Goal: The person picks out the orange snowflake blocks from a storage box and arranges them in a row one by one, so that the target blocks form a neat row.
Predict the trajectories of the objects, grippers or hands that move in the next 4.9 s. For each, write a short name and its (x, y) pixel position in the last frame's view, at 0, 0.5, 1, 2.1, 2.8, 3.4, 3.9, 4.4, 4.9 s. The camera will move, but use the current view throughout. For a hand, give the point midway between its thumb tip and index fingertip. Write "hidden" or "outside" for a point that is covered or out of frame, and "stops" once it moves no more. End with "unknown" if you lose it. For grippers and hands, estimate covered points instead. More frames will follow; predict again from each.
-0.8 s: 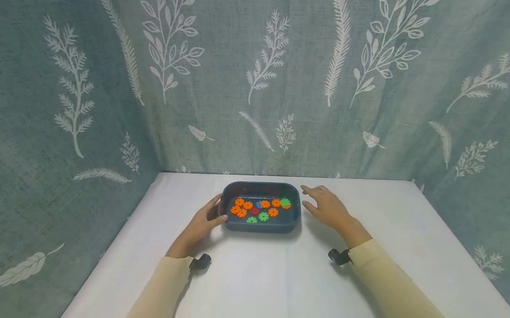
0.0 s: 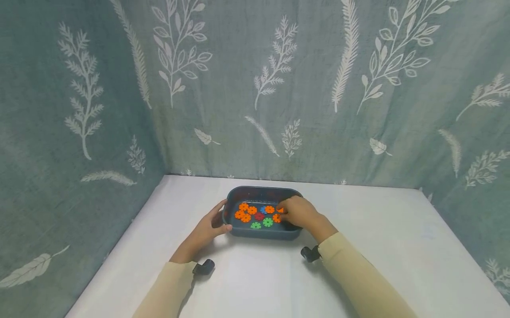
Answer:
orange snowflake block: (277, 218) (277, 217) (278, 216) (288, 206) (292, 202) (309, 204) (313, 210) stops
right hand: (272, 214) (270, 216) (271, 214) (282, 203) (286, 200) (304, 202) (309, 208) stops

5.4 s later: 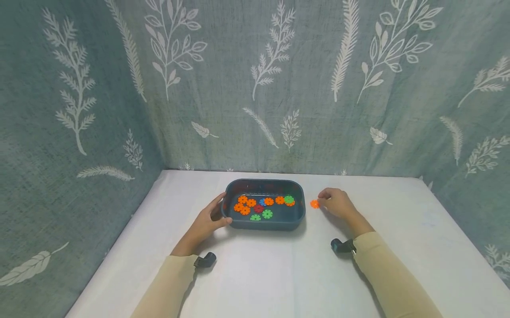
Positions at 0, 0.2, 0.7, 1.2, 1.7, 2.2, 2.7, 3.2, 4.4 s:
right hand: (312, 198) (309, 193) (285, 181) (267, 192) (266, 191) (266, 191) (274, 200) (270, 200) (266, 203)

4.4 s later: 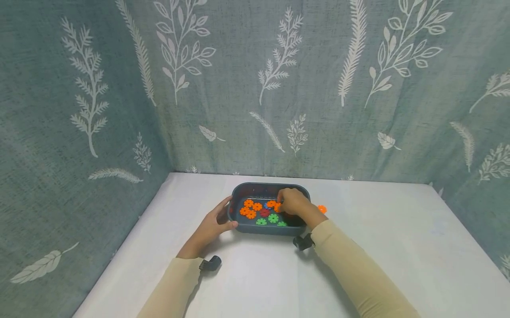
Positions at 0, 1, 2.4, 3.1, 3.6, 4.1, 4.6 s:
orange snowflake block: (278, 208) (283, 201) (303, 200) (321, 203) (330, 205) (336, 207) (336, 208)
right hand: (272, 207) (278, 199) (297, 199) (317, 201) (326, 203) (332, 204) (331, 206)

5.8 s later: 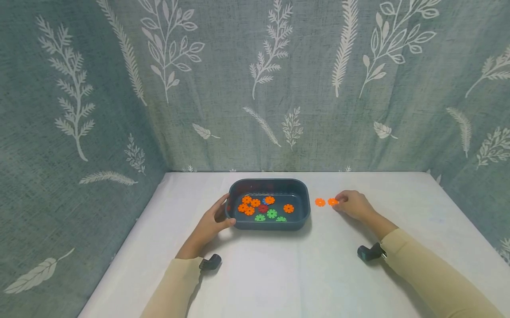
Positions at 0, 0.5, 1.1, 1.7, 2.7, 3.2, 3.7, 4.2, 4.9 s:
orange snowflake block: (288, 208) (288, 208) (288, 208) (288, 208) (288, 208) (280, 206) (278, 207) (278, 204) (275, 197)
right hand: (327, 203) (327, 200) (315, 192) (290, 183) (265, 197) (268, 200) (274, 207) (269, 204) (265, 198)

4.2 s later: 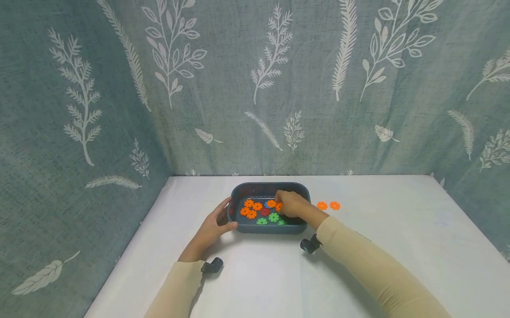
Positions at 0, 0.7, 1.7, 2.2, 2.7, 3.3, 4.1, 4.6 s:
orange snowflake block: (280, 207) (276, 200) (294, 197) (309, 194) (322, 193) (336, 199) (348, 203) (347, 204)
right hand: (271, 207) (266, 201) (285, 197) (300, 195) (314, 193) (328, 197) (338, 203) (338, 204)

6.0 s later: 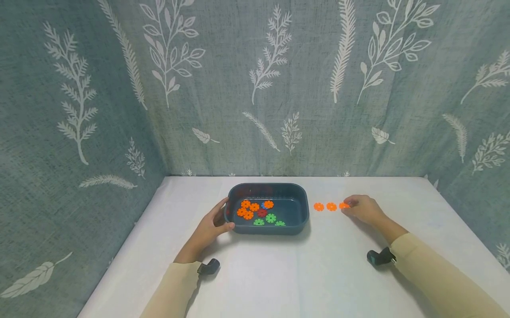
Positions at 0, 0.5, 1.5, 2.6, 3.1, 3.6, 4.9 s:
right hand: (336, 207) (335, 204) (300, 193) (268, 190) (263, 194) (262, 203) (265, 205)

